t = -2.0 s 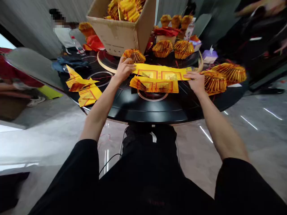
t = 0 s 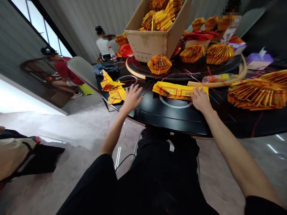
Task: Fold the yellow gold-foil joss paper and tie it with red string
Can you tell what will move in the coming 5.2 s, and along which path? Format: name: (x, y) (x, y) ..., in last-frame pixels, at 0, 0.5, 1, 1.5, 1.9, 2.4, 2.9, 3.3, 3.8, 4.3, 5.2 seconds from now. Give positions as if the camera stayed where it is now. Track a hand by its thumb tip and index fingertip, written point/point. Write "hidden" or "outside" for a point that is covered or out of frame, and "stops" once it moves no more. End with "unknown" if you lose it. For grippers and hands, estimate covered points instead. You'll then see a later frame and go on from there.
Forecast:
yellow gold-foil joss paper sheet: (117, 94) (117, 94) (119, 94) (128, 79) (193, 72) (189, 94) (181, 112) (177, 119) (173, 126) (168, 115) (170, 115)
left hand: (142, 96)/(142, 88) (124, 101)/(130, 100) (124, 101)/(128, 104) (127, 71)/(129, 69) (192, 53)/(200, 30) (196, 66)/(196, 63) (166, 117)/(169, 114) (166, 119)/(164, 122) (154, 125)/(145, 124) (153, 115)/(153, 117) (144, 114)/(146, 116)
right hand: (191, 94)/(191, 89) (191, 93)/(191, 87) (192, 92)/(191, 87) (189, 92)/(192, 85) (229, 90)/(219, 69) (195, 101)/(195, 100) (188, 115)/(201, 108) (189, 119)/(189, 115) (214, 121)/(206, 122) (206, 126)/(199, 126) (205, 128)/(200, 127)

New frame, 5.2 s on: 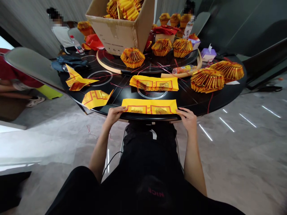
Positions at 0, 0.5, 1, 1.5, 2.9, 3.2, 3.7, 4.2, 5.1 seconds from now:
yellow gold-foil joss paper sheet: (149, 107) (151, 102) (159, 63) (155, 81) stops
yellow gold-foil joss paper sheet: (97, 98) (97, 98) (97, 98) (97, 98) (97, 98) (97, 98) (97, 99) (99, 97) (149, 102)
left hand: (124, 110)/(127, 111) (122, 96)/(122, 96) (135, 64)/(135, 67) (132, 77)/(135, 80) (133, 80)/(136, 82) (137, 81)/(139, 80) (110, 98)/(113, 99) (112, 96)/(114, 89) (156, 100)/(157, 93)
right hand: (178, 112)/(174, 113) (182, 100)/(182, 103) (179, 73)/(180, 74) (179, 86)/(175, 85) (169, 88)/(164, 88) (169, 87)/(165, 85) (170, 86)/(166, 82) (160, 92)/(157, 87) unknown

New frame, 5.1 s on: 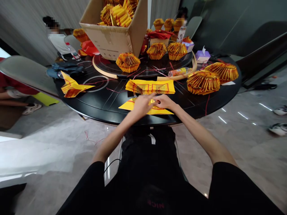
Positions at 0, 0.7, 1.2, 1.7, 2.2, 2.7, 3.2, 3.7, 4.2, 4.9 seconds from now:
yellow gold-foil joss paper sheet: (146, 106) (147, 104) (133, 97) (136, 108) (149, 110) (160, 108) (166, 108) (168, 108) (147, 107) (148, 108)
left hand: (153, 103)/(154, 96) (137, 97)/(138, 93) (124, 100)/(130, 100) (127, 116)/(135, 116) (132, 119)/(144, 114) (155, 136)/(154, 117) (162, 138)/(163, 129) (150, 126)/(152, 128) (132, 112)/(134, 114) (126, 115)/(131, 115)

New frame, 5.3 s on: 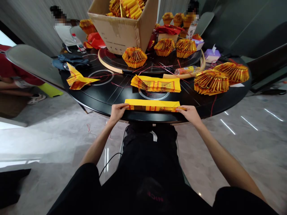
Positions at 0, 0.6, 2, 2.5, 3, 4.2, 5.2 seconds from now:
yellow gold-foil joss paper sheet: (152, 106) (153, 106) (158, 90) (161, 77) (161, 83) (160, 82) (159, 81)
left hand: (128, 106)/(129, 106) (127, 105)/(127, 104) (129, 85)/(127, 88) (134, 70)/(132, 70) (133, 74)/(130, 76) (136, 77)/(138, 81) (149, 85)/(148, 83)
right hand: (174, 109)/(173, 109) (174, 107)/(174, 108) (185, 89)/(185, 93) unknown

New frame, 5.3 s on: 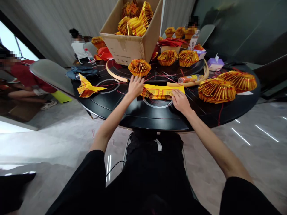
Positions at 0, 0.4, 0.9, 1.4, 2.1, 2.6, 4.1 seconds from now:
yellow gold-foil joss paper sheet: (89, 88) (89, 86) (91, 75) (161, 98) (159, 102) (153, 106) (160, 100)
left hand: (142, 84)/(143, 79) (94, 94)/(93, 95) (96, 78)/(82, 69) (171, 109)/(172, 101) (143, 106)/(149, 106) (141, 110)/(143, 112) (138, 96)/(140, 99)
right hand: (172, 97)/(169, 91) (171, 101)/(166, 97) (173, 100)/(168, 94) (170, 102)/(169, 95) (175, 99)/(170, 96) (171, 107)/(166, 103) (181, 98)/(174, 97)

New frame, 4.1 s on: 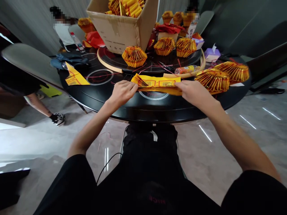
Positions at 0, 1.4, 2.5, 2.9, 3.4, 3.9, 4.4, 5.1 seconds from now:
yellow gold-foil joss paper sheet: (157, 90) (154, 96) (156, 80) (159, 80) (157, 81) (157, 81) (160, 82) (160, 83)
left hand: (134, 87)/(136, 91) (128, 87)/(125, 88) (134, 71)/(138, 73) (141, 77)/(146, 76) (147, 83)/(150, 82) (147, 84)/(148, 85) (136, 74)/(137, 68) (96, 86)/(94, 84)
right hand: (178, 89)/(171, 89) (172, 92)/(174, 91) (180, 82)/(173, 83) (176, 86)/(170, 83) (176, 88)/(169, 86) (176, 90)/(170, 87) (175, 87)/(173, 81) (125, 96)/(119, 91)

